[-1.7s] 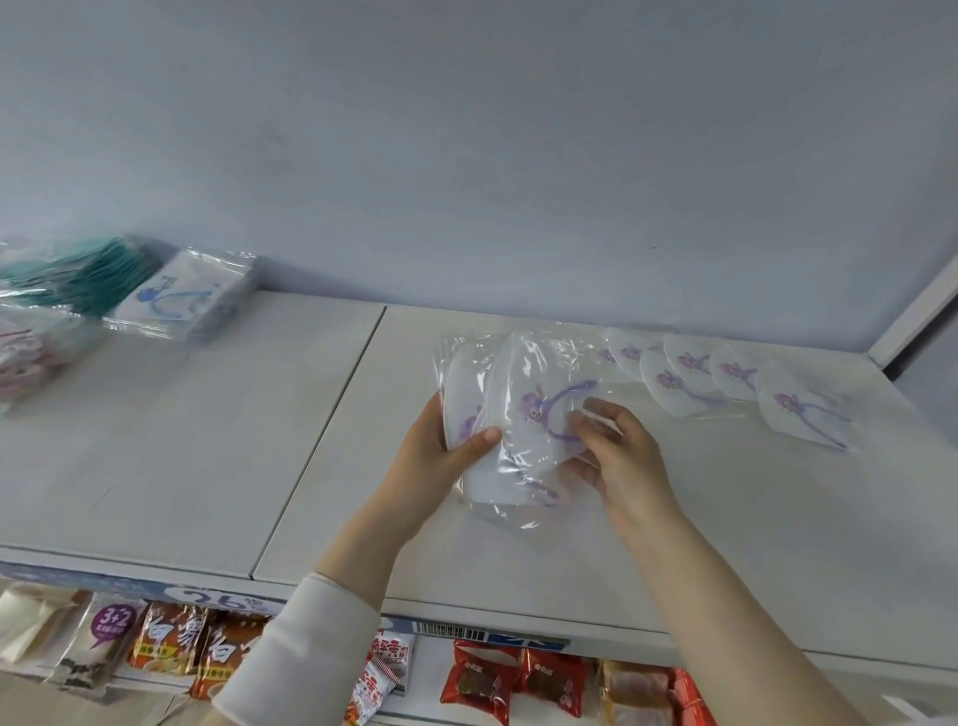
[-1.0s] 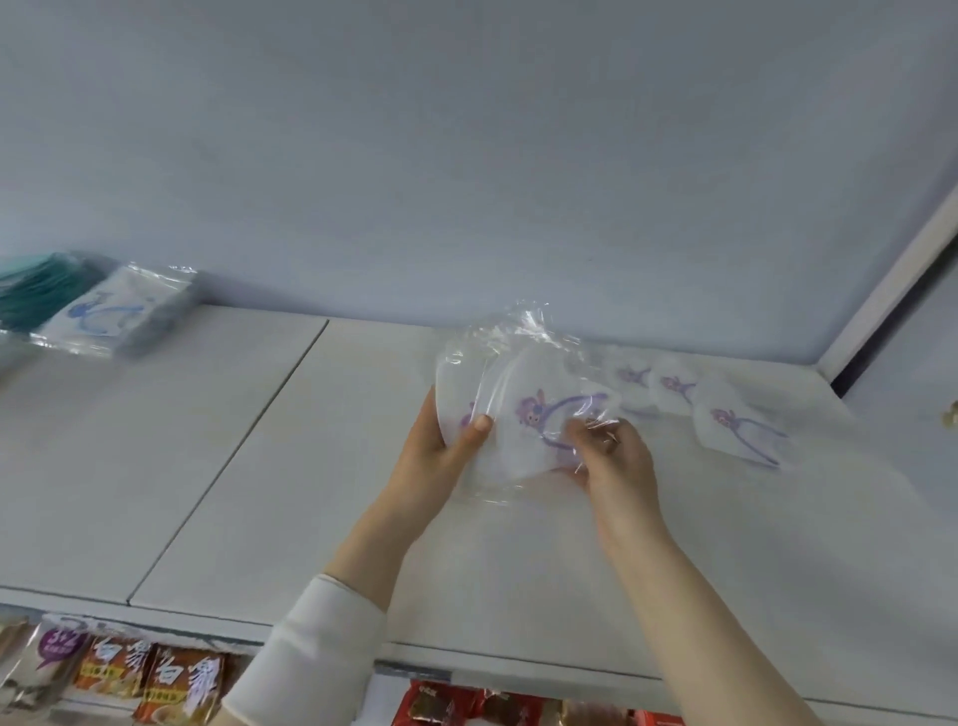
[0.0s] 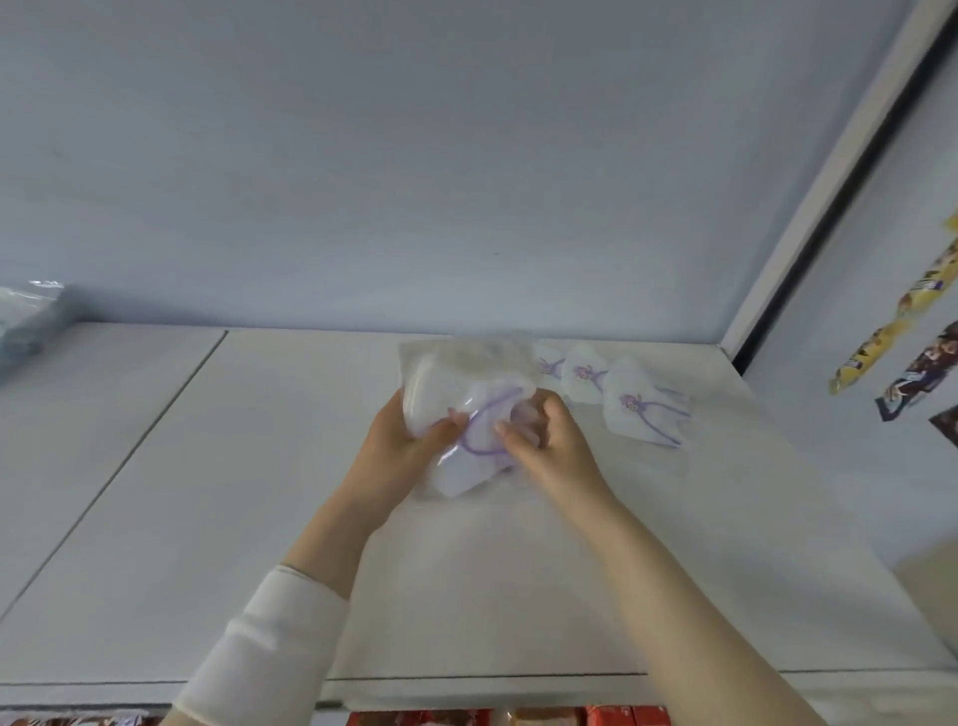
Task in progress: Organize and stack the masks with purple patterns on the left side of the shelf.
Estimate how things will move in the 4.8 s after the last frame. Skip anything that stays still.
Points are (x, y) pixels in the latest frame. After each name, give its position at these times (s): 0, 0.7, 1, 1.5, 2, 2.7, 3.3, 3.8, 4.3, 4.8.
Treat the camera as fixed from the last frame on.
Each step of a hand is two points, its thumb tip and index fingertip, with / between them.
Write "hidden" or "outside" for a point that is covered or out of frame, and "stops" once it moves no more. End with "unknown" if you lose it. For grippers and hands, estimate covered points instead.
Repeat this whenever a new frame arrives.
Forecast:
bunch of purple-patterned masks: (469, 416) (470, 388) (425, 383) (414, 381) (419, 370) (504, 359) (537, 392) (510, 383) (193, 455) outside
bunch of purple-patterned masks: (632, 398) (601, 384) (545, 388) (539, 389) (556, 383) (571, 382) (543, 395) (516, 384) (207, 452) outside
left hand: (468, 417)/(465, 400) (474, 377)/(462, 376) (417, 371)/(417, 372) (415, 369)/(406, 372) (419, 361)/(415, 361) (532, 366)/(515, 350) (532, 408)/(482, 346) (494, 379)/(485, 379) (151, 401)/(176, 417) outside
right hand: (491, 421)/(507, 404) (597, 388)/(648, 349) (557, 376)/(597, 340) (533, 384)/(575, 368) (561, 375)/(606, 345) (557, 384)/(610, 302) (561, 411)/(562, 359) (526, 399)/(532, 374) (250, 459)/(254, 463) outside

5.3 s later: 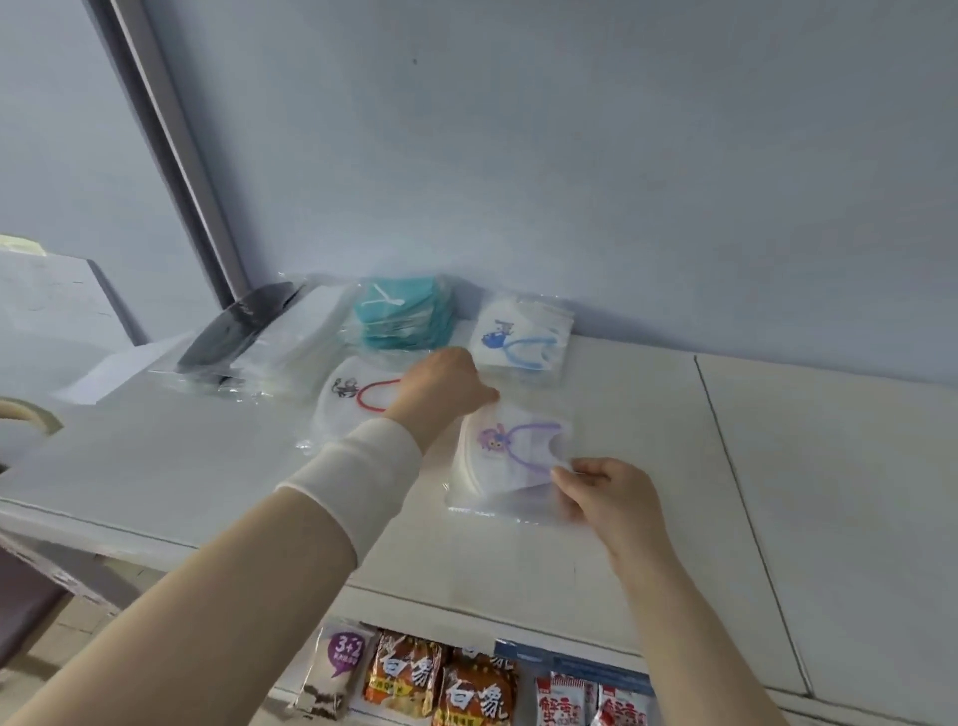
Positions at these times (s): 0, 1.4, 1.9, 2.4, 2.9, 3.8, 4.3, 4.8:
bunch of purple-patterned masks: (512, 449) (477, 428) (477, 428) (477, 428) (477, 428) (477, 428) (477, 428) hidden
bunch of purple-patterned masks: outside outside outside outside outside outside (701, 471) (514, 429)
left hand: (495, 386)/(467, 371) outside outside outside outside outside (610, 398)/(618, 396) (476, 364)/(468, 354)
right hand: (547, 468)/(558, 471) outside outside outside outside outside (755, 497)/(755, 485) (567, 450)/(580, 447)

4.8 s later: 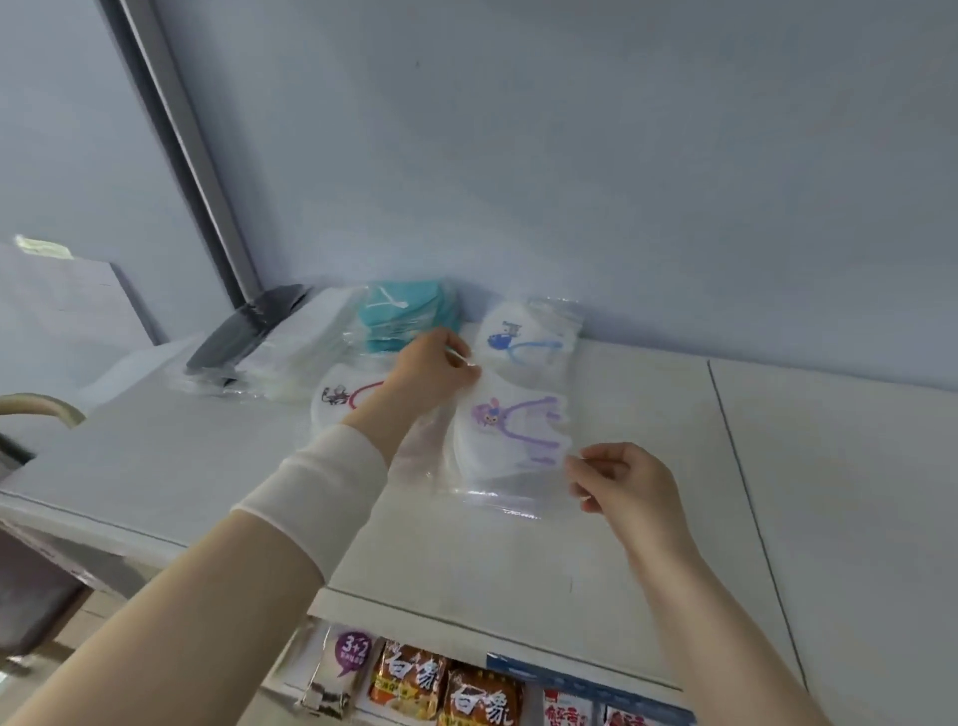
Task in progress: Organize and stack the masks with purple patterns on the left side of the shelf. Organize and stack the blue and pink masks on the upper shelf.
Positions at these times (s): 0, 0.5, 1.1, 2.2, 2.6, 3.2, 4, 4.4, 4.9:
bunch of purple-patterned masks: (510, 437) (492, 436) (501, 478) hidden hidden hidden hidden hidden hidden
left hand: (476, 369)/(467, 359) (478, 372)/(476, 347) (735, 626)/(750, 544) unknown
right hand: (567, 459)/(579, 457) (576, 458)/(580, 462) (933, 716)/outside unknown

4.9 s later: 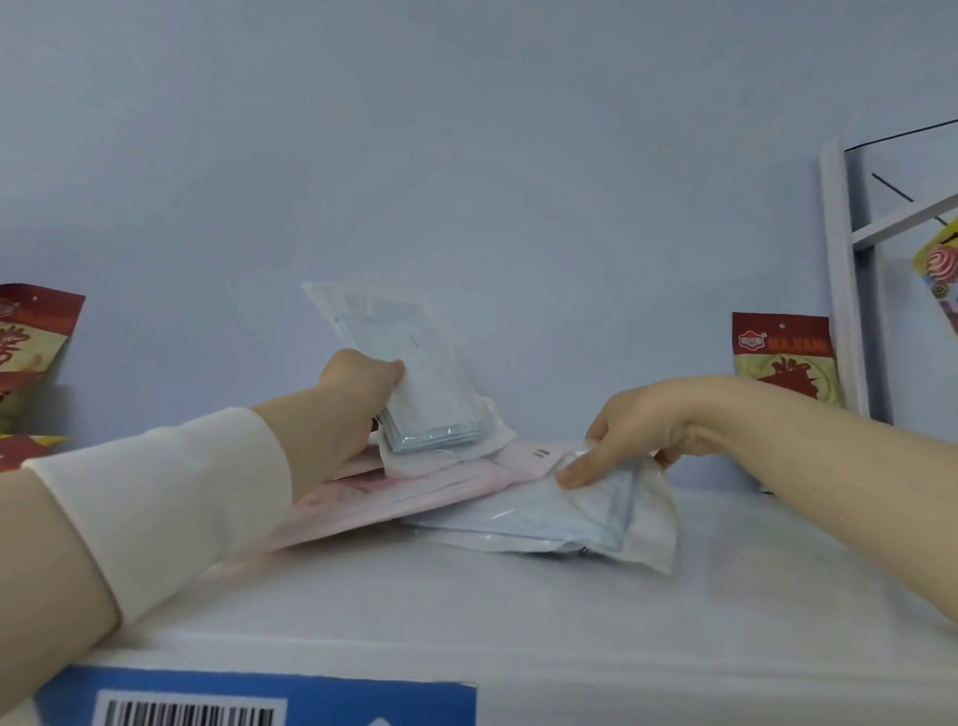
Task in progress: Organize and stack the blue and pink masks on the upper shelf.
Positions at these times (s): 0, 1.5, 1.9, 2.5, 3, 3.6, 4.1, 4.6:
clear pack of blue masks: (407, 374) (405, 351) (396, 348) (443, 345) (415, 370) (425, 366) (457, 379) (702, 387)
clear pack of blue masks: (554, 512) (585, 479) (610, 376) (490, 342) (445, 359) (452, 358) (476, 374) (711, 385)
clear pack of blue masks: hidden hidden (604, 497) (604, 497) (605, 498) (615, 295) (551, 350) (732, 381)
left hand: (403, 363)/(397, 371) (405, 328)/(382, 348) (396, 329)/(371, 345) (494, 296)/(481, 315) (451, 332)/(425, 344) (459, 330)/(427, 341) (526, 280)/(505, 319) (659, 308)/(625, 312)
right hand: (557, 485)/(582, 481) (568, 462)/(614, 451) (618, 357)/(658, 360) (512, 355)/(522, 372) (558, 484)/(599, 482) (618, 314)/(617, 315) (564, 376)/(536, 376) (762, 422)/(663, 375)

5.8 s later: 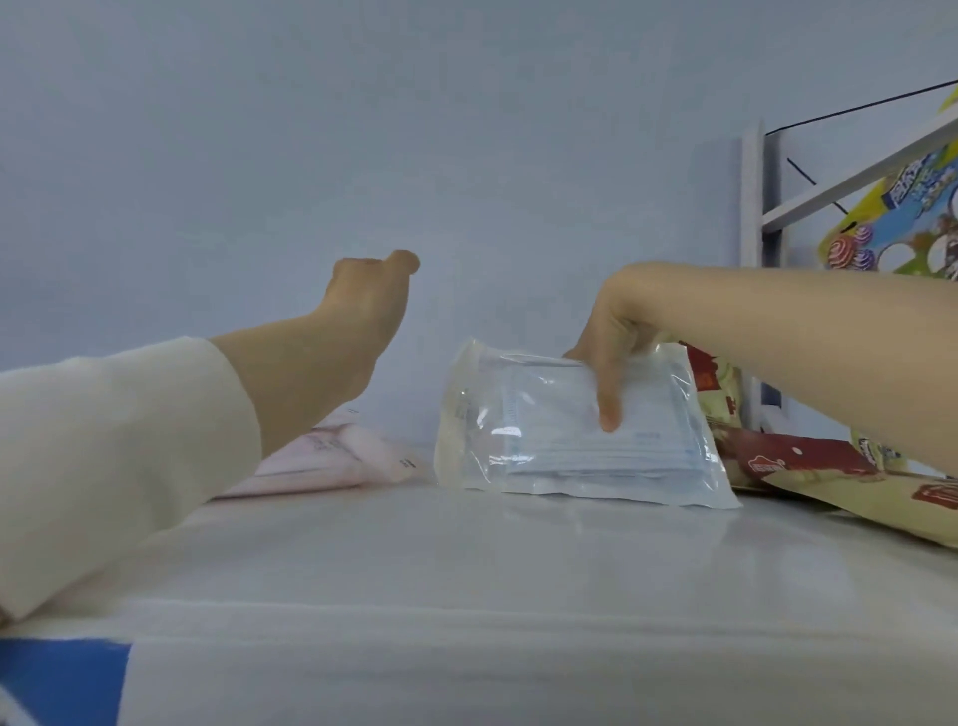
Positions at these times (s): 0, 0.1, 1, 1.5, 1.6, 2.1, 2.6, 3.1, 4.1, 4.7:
clear pack of blue masks: hidden hidden (600, 474) (628, 481) stops
clear pack of blue masks: hidden hidden (601, 469) (629, 476) stops
clear pack of blue masks: hidden hidden (608, 463) (634, 470) stops
pink mask pack: (322, 431) (322, 431) (322, 431) (322, 431) (322, 431) (322, 431) (272, 393) (180, 297) (195, 270) (78, 256)
pink mask pack: (317, 464) (317, 464) (317, 464) (317, 464) (317, 464) (317, 464) (317, 464) (240, 477) (134, 261) (24, 241)

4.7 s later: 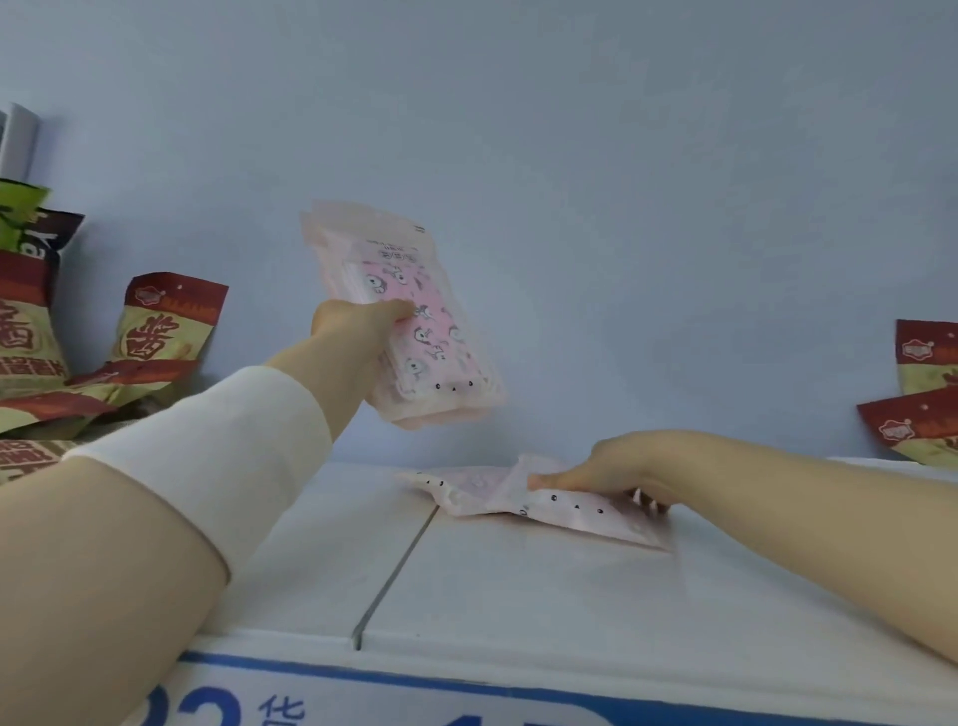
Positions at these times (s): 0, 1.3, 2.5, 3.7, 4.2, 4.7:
pink mask pack: (392, 317) (381, 327) (504, 339) (676, 487) (697, 507) (724, 532)
pink mask pack: (407, 314) (388, 323) (515, 339) (676, 471) (697, 497) (724, 528)
pink mask pack: (576, 504) (401, 307) (529, 332) (677, 453) (699, 485) (723, 522)
pink mask pack: (467, 489) (467, 489) (600, 371) (677, 434) (698, 471) (723, 515)
left hand: (418, 299)/(381, 308) (406, 290)/(367, 310) (542, 297)/(540, 321) (498, 298)/(486, 300) (569, 394)/(540, 365) (593, 407)/(580, 358)
right hand: (530, 478)/(591, 484) (499, 423)/(495, 427) (589, 347)/(567, 330) (709, 459)/(669, 446) unknown

